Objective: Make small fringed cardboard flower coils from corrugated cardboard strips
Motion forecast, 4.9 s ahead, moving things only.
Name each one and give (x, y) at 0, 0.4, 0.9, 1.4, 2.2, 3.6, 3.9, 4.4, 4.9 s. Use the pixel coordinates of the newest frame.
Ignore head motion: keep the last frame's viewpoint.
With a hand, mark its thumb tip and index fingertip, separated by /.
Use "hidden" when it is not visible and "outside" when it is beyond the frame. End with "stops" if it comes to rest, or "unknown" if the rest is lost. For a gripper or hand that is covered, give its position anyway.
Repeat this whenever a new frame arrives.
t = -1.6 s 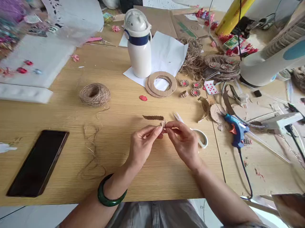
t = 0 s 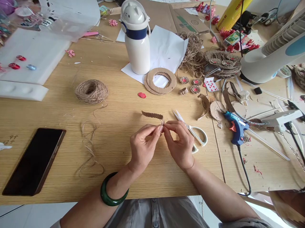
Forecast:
corrugated cardboard strip: (159, 117) (159, 118) (162, 123) (168, 127) (168, 131) (163, 128) (165, 127) (160, 118) (160, 116)
right hand: (165, 128)/(163, 128) (165, 128)/(163, 131) (175, 122)/(172, 115) (164, 130)/(165, 129) (168, 128)/(165, 128) (166, 126)/(161, 129) (169, 125)/(166, 121) (165, 129)/(161, 128) (165, 129)/(162, 128)

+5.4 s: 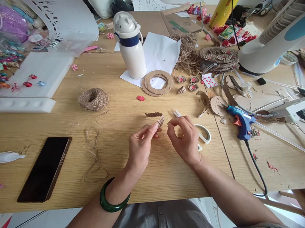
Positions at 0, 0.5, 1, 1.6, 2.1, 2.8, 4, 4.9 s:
corrugated cardboard strip: (160, 117) (160, 115) (162, 117) (161, 116) (159, 117) (157, 117) (165, 121) (154, 114)
left hand: (157, 124)/(160, 130) (159, 126)/(163, 130) (159, 125)/(163, 128) (161, 128)/(165, 130) (155, 123)/(159, 128) (157, 124)/(159, 128) (157, 124)/(159, 128) (151, 119)/(154, 122)
right hand: (171, 124)/(169, 129) (163, 127)/(162, 130) (165, 127)/(164, 128) (165, 129)/(165, 133) (169, 124)/(167, 122) (163, 128)/(160, 127) (169, 119)/(167, 126) (189, 130)/(192, 125)

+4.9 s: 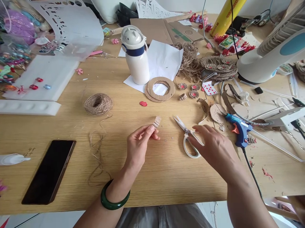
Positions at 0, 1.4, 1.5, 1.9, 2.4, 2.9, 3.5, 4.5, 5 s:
corrugated cardboard strip: (157, 122) (157, 120) (157, 120) (161, 122) (163, 123) (163, 124) (161, 123) (165, 123) (161, 126)
white-handled scissors: (188, 133) (180, 144) (180, 145) (179, 144) (179, 144) (179, 146) (184, 128) stops
left hand: (154, 126)/(156, 129) (152, 125)/(155, 130) (153, 125)/(155, 130) (156, 127)/(157, 133) (157, 128)/(159, 133) (158, 129)/(159, 135) (158, 128)/(161, 133) (166, 136)/(167, 139) (164, 133)/(165, 144)
right hand: (189, 137)/(192, 132) (193, 148)/(173, 148) (193, 147)/(173, 148) (193, 146)/(172, 148) (191, 146)/(172, 147) (193, 153)/(172, 151) (186, 135)/(187, 127) (168, 134)/(167, 137) (168, 139)/(164, 139)

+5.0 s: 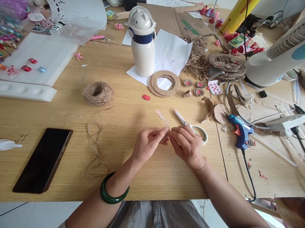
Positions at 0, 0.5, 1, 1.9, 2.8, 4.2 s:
corrugated cardboard strip: (165, 122) (160, 128) (160, 125) (163, 125) (167, 128) (166, 126)
left hand: (168, 129)/(168, 141) (166, 130)/(165, 140) (163, 125)/(165, 137) (164, 126)/(166, 131) (167, 128)/(164, 139) (166, 129)/(164, 139)
right hand: (171, 135)/(167, 136) (169, 140)/(165, 138) (178, 129)/(171, 129) (179, 125)/(175, 124) (172, 133)/(169, 134) (174, 131)/(170, 131)

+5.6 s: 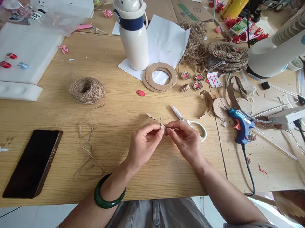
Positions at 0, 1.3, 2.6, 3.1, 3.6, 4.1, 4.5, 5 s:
corrugated cardboard strip: (160, 124) (161, 125) (164, 124) (166, 127) (167, 122) (169, 122) (170, 122) (175, 117)
right hand: (166, 129)/(165, 128) (169, 130)/(165, 133) (173, 127)/(169, 131) (168, 127)/(168, 131) (169, 125)/(169, 133) (170, 126)/(168, 129) (168, 127)/(170, 131) (170, 126)/(172, 129)

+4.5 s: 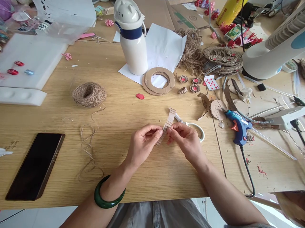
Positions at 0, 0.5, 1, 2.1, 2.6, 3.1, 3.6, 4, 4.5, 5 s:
corrugated cardboard strip: (168, 124) (173, 119) (173, 118) (172, 119) (174, 124) (178, 126) (177, 128) (179, 126) (178, 129) (178, 127)
right hand: (166, 129)/(168, 133) (168, 128)/(170, 131) (165, 130)/(164, 134) (164, 131)/(163, 134) (160, 134)/(163, 136) (163, 131)/(163, 134) (160, 133)/(161, 138) (165, 128)/(166, 136) (164, 130)/(162, 137) (164, 129)/(165, 140)

